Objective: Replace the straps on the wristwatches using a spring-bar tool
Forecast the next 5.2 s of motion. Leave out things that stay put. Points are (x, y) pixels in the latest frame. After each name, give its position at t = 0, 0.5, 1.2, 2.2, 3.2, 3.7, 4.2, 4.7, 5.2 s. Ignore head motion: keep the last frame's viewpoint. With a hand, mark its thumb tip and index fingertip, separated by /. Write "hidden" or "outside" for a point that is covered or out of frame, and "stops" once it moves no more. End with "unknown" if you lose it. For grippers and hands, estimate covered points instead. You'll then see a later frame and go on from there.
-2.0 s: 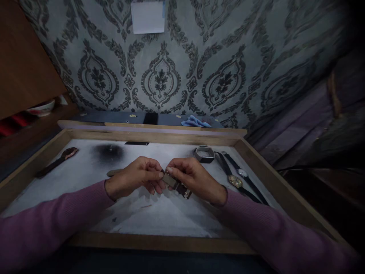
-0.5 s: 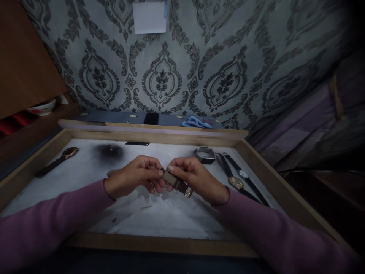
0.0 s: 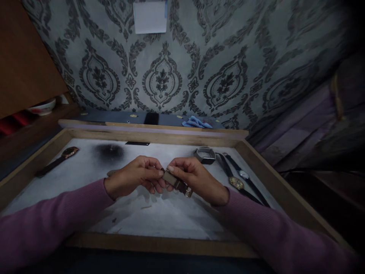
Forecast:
brown leather watch strap with buckle: (177, 183) (177, 183) (176, 184) (176, 184) (166, 172) (166, 164) (168, 165) (171, 165) (172, 165)
left hand: (168, 173)/(161, 175) (167, 173)/(161, 175) (168, 174)/(162, 177) (171, 170)/(163, 177) (166, 162)/(160, 171) (166, 160)/(161, 165) (169, 161)/(163, 167) (169, 162)/(166, 166) (170, 162)/(167, 167)
right hand: (163, 168)/(168, 176) (164, 167)/(168, 176) (162, 170)/(168, 177) (164, 170)/(169, 179) (162, 165)/(164, 178) (167, 159)/(168, 175) (168, 160)/(169, 177) (172, 163)/(172, 177) (173, 164)/(174, 179)

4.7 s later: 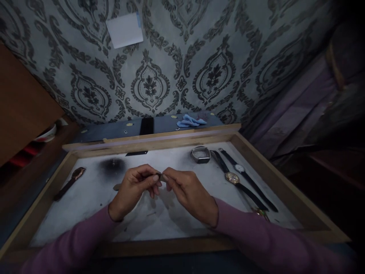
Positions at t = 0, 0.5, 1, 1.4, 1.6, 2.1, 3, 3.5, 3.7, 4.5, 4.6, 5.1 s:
right hand: (165, 176)/(166, 190) (165, 178)/(168, 192) (166, 178)/(166, 192) (164, 178)/(166, 192) (162, 178)/(165, 192) (157, 175)/(161, 189) stops

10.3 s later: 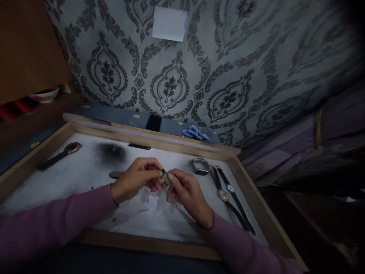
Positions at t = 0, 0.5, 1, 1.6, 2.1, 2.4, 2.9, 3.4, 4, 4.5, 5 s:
left hand: (165, 174)/(163, 175) (165, 173)/(163, 174) (166, 173)/(163, 174) (165, 174)/(163, 175) (166, 176)/(162, 177) (165, 176)/(163, 176) (167, 174)/(165, 168) (168, 174)/(165, 170) (157, 162)/(155, 163) (150, 183)/(152, 177) (153, 184)/(154, 179)
right hand: (166, 174)/(164, 185) (165, 174)/(163, 184) (165, 173)/(163, 184) (166, 174)/(163, 185) (165, 174)/(164, 187) (166, 174)/(166, 189) (167, 173)/(167, 188) (167, 173)/(167, 188) (170, 172)/(171, 188) (168, 172)/(170, 186) (169, 171)/(170, 184)

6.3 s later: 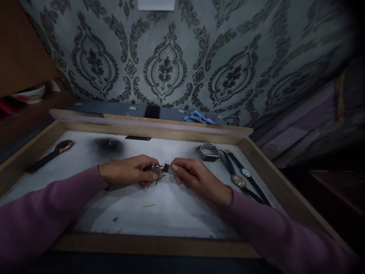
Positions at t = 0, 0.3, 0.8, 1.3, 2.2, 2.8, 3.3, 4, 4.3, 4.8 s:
left hand: (164, 178)/(158, 181) (162, 178)/(157, 181) (160, 179)/(155, 180) (158, 178)/(152, 180) (157, 178)/(151, 180) (158, 179)/(151, 181) (159, 179)/(153, 181) (160, 182)/(150, 184) (159, 182)/(160, 179) (159, 178)/(167, 170)
right hand: (171, 166)/(177, 182) (170, 167)/(177, 182) (171, 168)/(178, 182) (171, 168)/(179, 182) (171, 170)/(178, 183) (171, 173)/(178, 185) (171, 175)/(176, 186) (171, 172)/(178, 185) stops

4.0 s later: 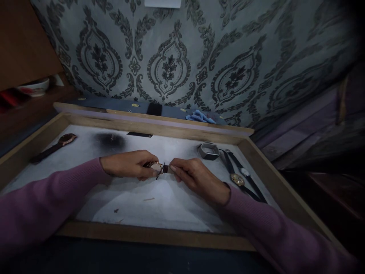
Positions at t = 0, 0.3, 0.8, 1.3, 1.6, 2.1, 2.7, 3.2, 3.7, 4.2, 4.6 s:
brown leather watch strap with buckle: (169, 170) (169, 170) (170, 168) (169, 167) (169, 168) (170, 168) (173, 161) stops
round metal watch case: (156, 168) (156, 167) (157, 165) (156, 160) (156, 161) (157, 160) (158, 165) (159, 164) (160, 163) (160, 161) (159, 160)
left hand: (160, 176)/(151, 178) (159, 176)/(161, 174) (160, 172)/(167, 165) (159, 167)/(162, 168) (161, 170)/(162, 170) (161, 168)/(166, 162) (164, 171)/(157, 171) (164, 170)/(157, 172) (163, 169)/(157, 170) (161, 168)/(157, 168) (160, 167)/(156, 168)
right hand: (172, 168)/(178, 180) (171, 168)/(178, 180) (172, 166)/(178, 178) (171, 165)/(176, 178) (170, 165)/(174, 180) (170, 165)/(173, 178) (174, 158)/(168, 157) (175, 159)/(168, 159) stops

